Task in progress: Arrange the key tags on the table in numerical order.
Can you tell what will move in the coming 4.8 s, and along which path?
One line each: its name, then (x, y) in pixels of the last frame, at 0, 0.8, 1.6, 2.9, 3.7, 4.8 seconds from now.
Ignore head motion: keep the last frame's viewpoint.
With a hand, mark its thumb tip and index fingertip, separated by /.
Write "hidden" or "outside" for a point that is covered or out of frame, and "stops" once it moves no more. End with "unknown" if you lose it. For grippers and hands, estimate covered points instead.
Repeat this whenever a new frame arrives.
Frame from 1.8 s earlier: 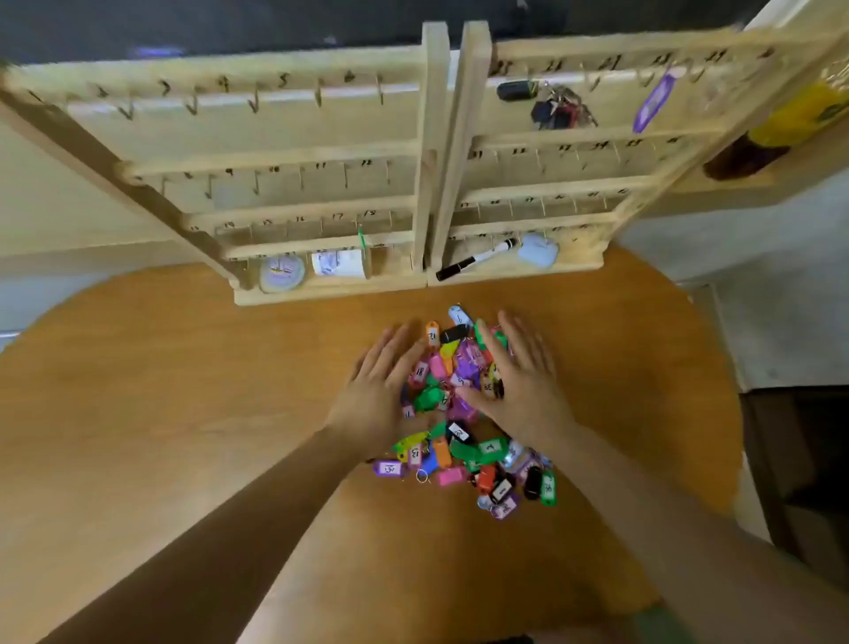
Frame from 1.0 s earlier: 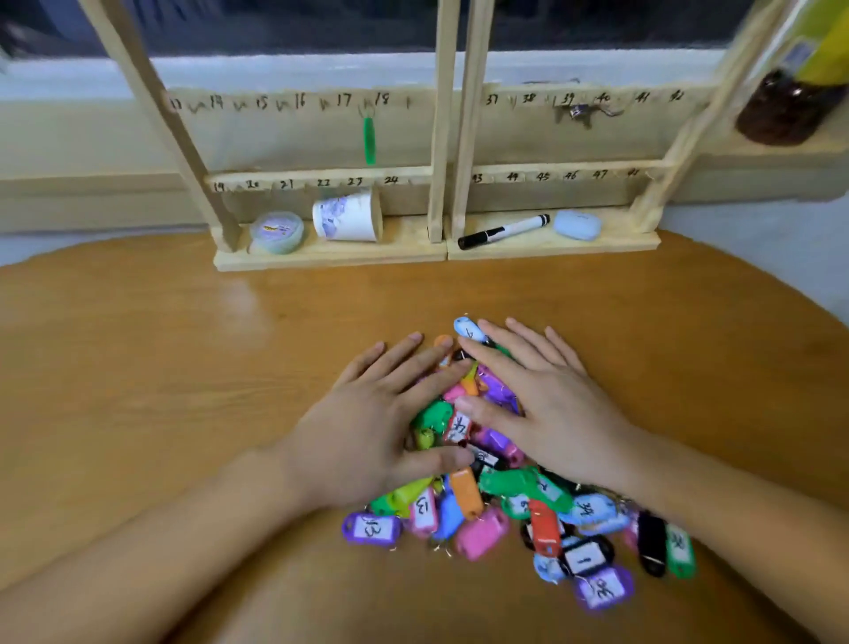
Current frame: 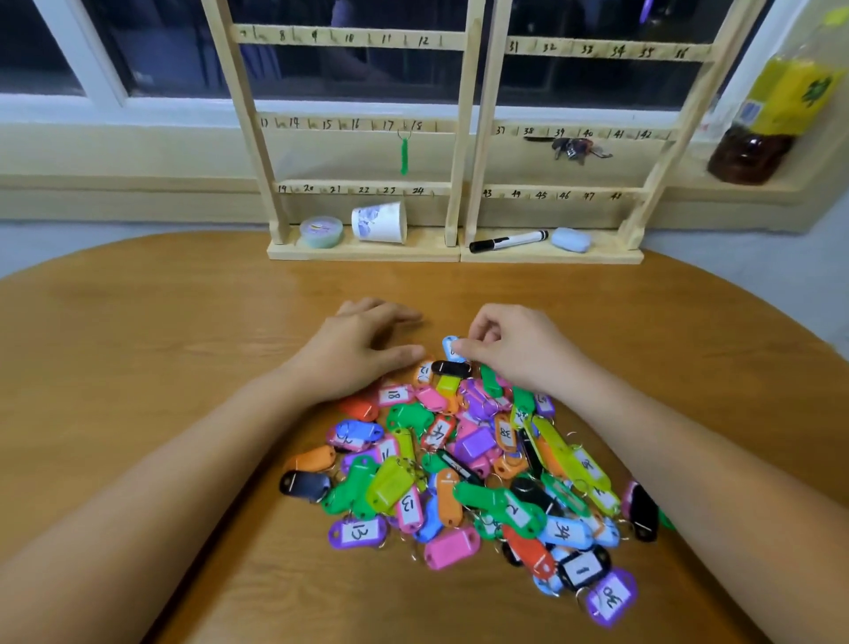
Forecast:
light blue key tag 7: (454, 348) (512, 331) (530, 295) stops
orange key tag 12: (424, 373) (392, 355) (389, 350) (458, 329) (389, 332) hidden
black key tag 31: (451, 368) (451, 368) (451, 368) (451, 368) (451, 368) (448, 333)
left hand: (424, 353)/(419, 318) (394, 338)/(390, 335) (394, 340)/(407, 332) (449, 329)/(449, 334) (391, 320)/(390, 313) (428, 328)/(438, 322)
right hand: (453, 347)/(475, 347) (522, 319)/(514, 306) (542, 293)/(537, 284) (497, 326)/(501, 339) (471, 342)/(465, 337) (474, 329)/(461, 321)

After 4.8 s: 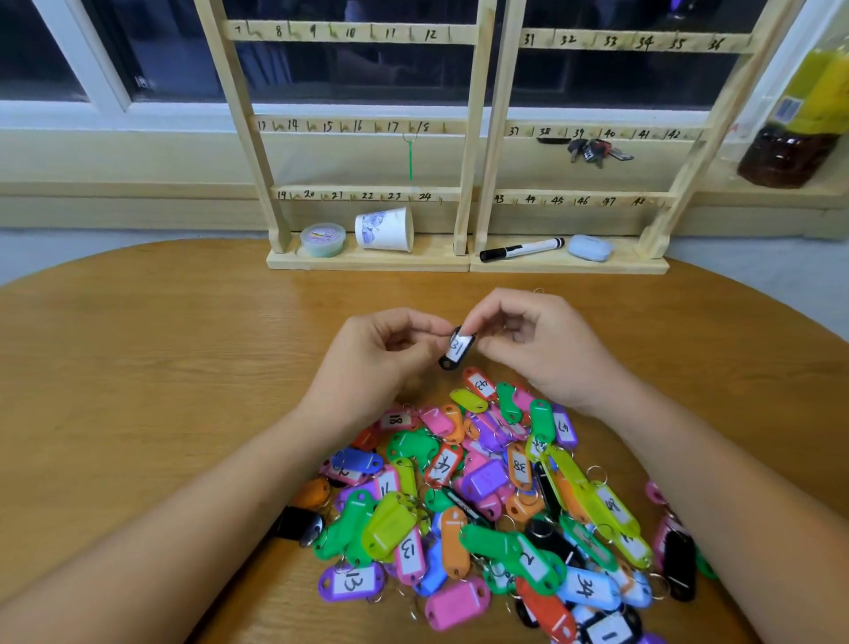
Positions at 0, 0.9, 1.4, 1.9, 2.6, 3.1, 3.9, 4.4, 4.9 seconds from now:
black key tag 31: (456, 348) (372, 333) (310, 386) (303, 408) stops
pink key tag 18: (397, 420) (397, 420) (397, 420) (397, 420) (403, 417) (395, 410) (362, 401) (349, 387) hidden
green key tag 43: (508, 404) (508, 404) (509, 404) (531, 421) (556, 428) (545, 430) (537, 421) (544, 420) (544, 420)
red key tag 27: hidden hidden hidden hidden hidden (563, 404) (574, 413) stops
left hand: (434, 346)/(444, 339) (368, 340)/(372, 312) (328, 398)/(331, 367) (353, 445)/(355, 421) (404, 425)/(402, 401) (399, 419)/(389, 408) (361, 383)/(369, 367) (384, 395)/(397, 378) (417, 424)/(414, 411)
right hand: (484, 347)/(470, 338) (483, 352)/(475, 351) (510, 385)/(492, 379) (522, 422)/(530, 410) (567, 428)/(556, 405) (547, 429)/(539, 407) (543, 425)/(550, 412) (587, 393)/(562, 385) (585, 428)/(574, 409)

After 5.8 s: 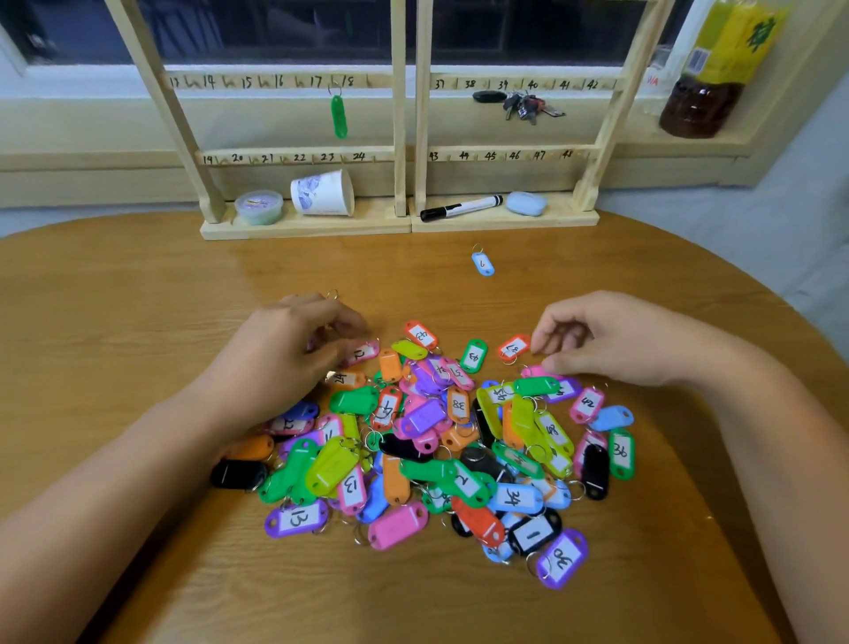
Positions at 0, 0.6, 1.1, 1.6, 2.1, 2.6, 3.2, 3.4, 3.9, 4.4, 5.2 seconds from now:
pink key tag 12: (361, 352) (357, 349) (353, 347) (353, 347) (350, 348) (328, 302) (312, 319) (307, 306) (289, 278) (326, 301) (330, 308)
yellow key tag 7: (409, 349) (401, 351) (336, 288) (305, 304) (276, 315) (262, 317) (285, 313) (286, 319) (291, 317) (289, 331) (302, 331)
left hand: (354, 344)/(368, 329) (397, 360)/(395, 351) (333, 286)/(339, 300) (299, 302)/(302, 306) (258, 312)/(291, 300) (275, 324)/(252, 292) (282, 299)/(300, 297) (289, 300)/(292, 313) (288, 302)/(295, 309) (290, 315)/(283, 315) (300, 305)/(291, 309)
right hand: (543, 367)/(535, 355) (550, 384)/(549, 368) (568, 359)/(544, 353) (388, 350)/(382, 342) (348, 350)/(349, 336) (334, 303)/(342, 295) (315, 308)/(307, 311) (301, 286)/(296, 292) (293, 285)/(301, 287) (330, 297)/(340, 295) (305, 313)/(313, 317)

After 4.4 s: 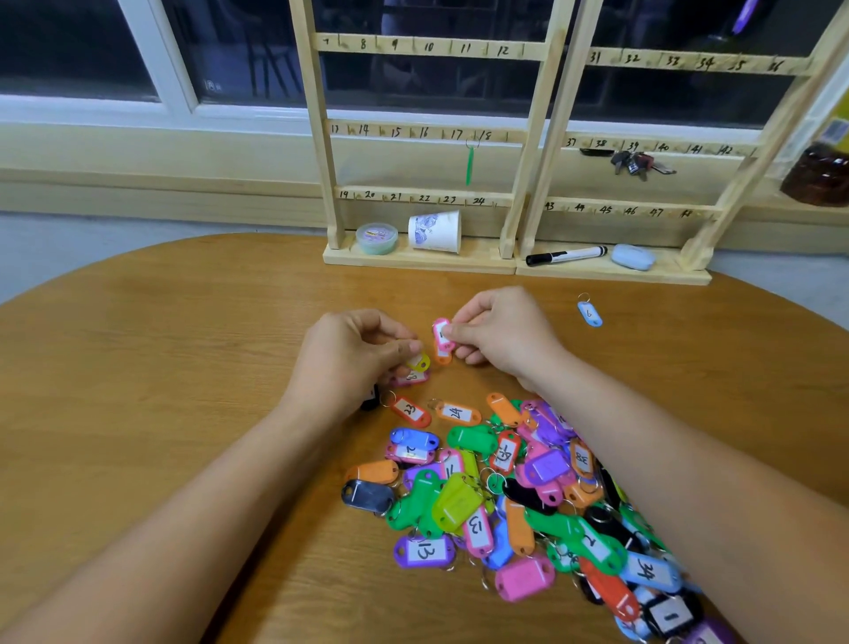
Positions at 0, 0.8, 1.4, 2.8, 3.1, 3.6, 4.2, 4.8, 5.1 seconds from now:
yellow key tag 7: (418, 361) (433, 364) (578, 297) (599, 315) stops
blue key tag: (750, 501) (750, 501) (750, 501) (743, 500) (751, 502) (787, 506) (783, 498) (799, 490) (805, 489)
green key tag 36: (767, 550) (767, 550) (767, 550) (767, 550) (767, 550) (767, 550) (767, 550) (790, 553) (816, 561)
green key tag 44: (662, 450) (662, 450) (662, 450) (662, 450) (662, 450) (677, 455) (672, 441) (667, 428) (670, 428)
left hand: (418, 346)/(411, 345) (434, 339)/(422, 341) (450, 355)/(453, 362) (583, 433)/(598, 422) (674, 449)/(673, 436) (674, 436)/(668, 433) (696, 431)/(697, 433) (698, 456)/(688, 413) (695, 423)/(682, 391)
right hand: (445, 331)/(455, 330) (433, 346)/(438, 350) (585, 293)/(584, 291) (756, 500)/(758, 486) (753, 514)/(764, 496) (806, 521)/(824, 521) outside/(800, 508) outside/(776, 516) (838, 587)/(765, 540)

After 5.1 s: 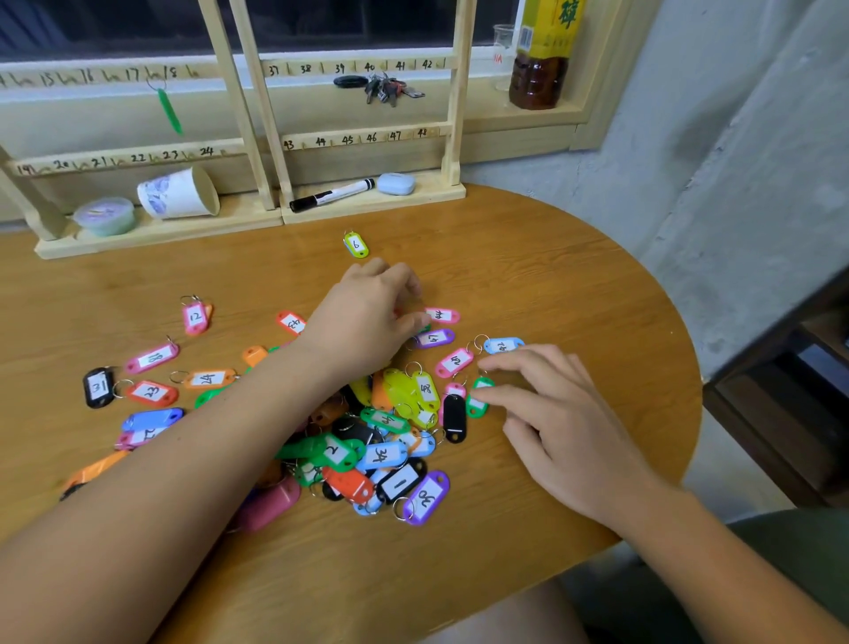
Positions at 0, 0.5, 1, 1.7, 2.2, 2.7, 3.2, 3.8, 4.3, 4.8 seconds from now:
green key tag 36: (479, 397) (489, 382) (497, 397) (497, 397) (497, 397) (497, 397) hidden hidden hidden hidden
black key tag 26: (455, 417) (455, 417) (465, 399) (465, 413) (496, 444) (497, 450) hidden hidden hidden hidden
yellow key tag 38: (426, 388) (426, 388) (443, 370) (436, 385) (436, 385) (436, 385) (433, 390) (454, 389) hidden hidden
yellow key tag 41: hidden hidden hidden (416, 415) (416, 415) (416, 415) (416, 415) (416, 415) (416, 415) (440, 388)
left hand: (430, 319)/(418, 295) (396, 371)/(427, 371) (413, 382)/(434, 358) (401, 387)/(419, 365) (404, 390)/(411, 377) (419, 389)/(442, 380) (404, 392)/(412, 363) (401, 391)/(404, 374) (371, 363)/(382, 340) (403, 402)/(398, 372)
right hand: (516, 410)/(478, 395) (516, 408)/(466, 385) (501, 405)/(474, 382) (478, 421)/(477, 406) (519, 448)/(512, 446) (546, 435)/(507, 419) (481, 422)/(449, 393) (490, 427)/(459, 395) (480, 427)/(439, 398) (481, 426)/(459, 399)

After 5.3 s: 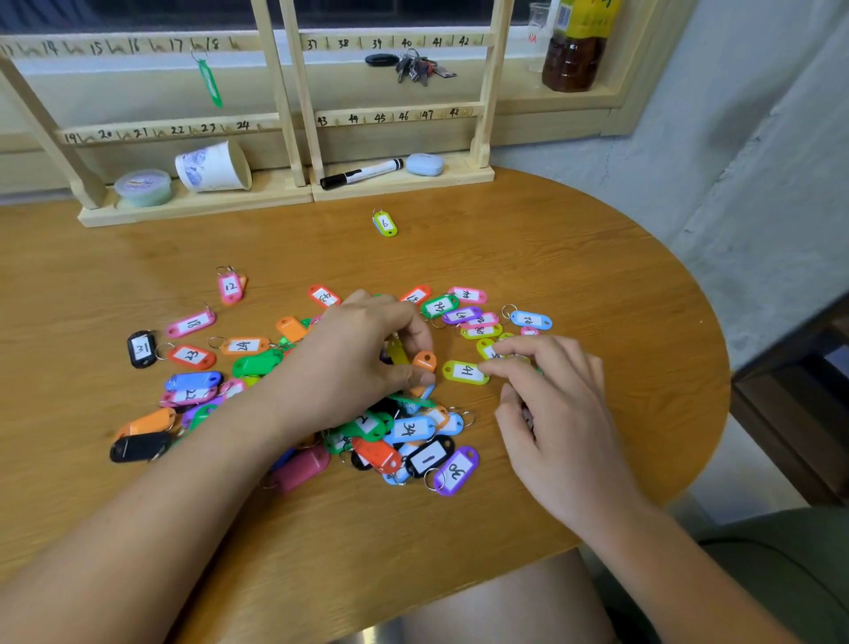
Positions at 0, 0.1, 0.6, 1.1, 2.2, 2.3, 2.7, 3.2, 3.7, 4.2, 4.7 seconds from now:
yellow key tag 41: (464, 372) (465, 372) (468, 372) (483, 358) hidden hidden hidden hidden hidden hidden hidden
orange key tag: (423, 368) (431, 356) (449, 368) (449, 368) (449, 368) (449, 368) (449, 368) (449, 368) (449, 368) (449, 368) hidden
green key tag 4: (415, 396) (415, 396) (415, 396) (415, 396) (426, 385) (440, 378) (460, 371) (491, 386) hidden hidden hidden
left hand: (434, 381)/(425, 356) (438, 365)/(427, 354) (414, 356)/(431, 321) (418, 358)/(419, 338) (379, 343)/(425, 306) (372, 343)/(425, 301) (398, 355)/(434, 337) (419, 372)/(463, 341) (418, 398)/(426, 365) (444, 423)/(430, 405) (435, 420)/(439, 389)
right hand: (516, 395)/(488, 374) (516, 394)/(489, 373) (512, 401)/(480, 373) (504, 397)/(481, 360) (460, 398)/(437, 371) (474, 393)/(454, 364) (497, 398)/(472, 365) (525, 425)/(500, 407) (497, 446)/(452, 413) (480, 431)/(472, 411) (465, 412)/(471, 413)

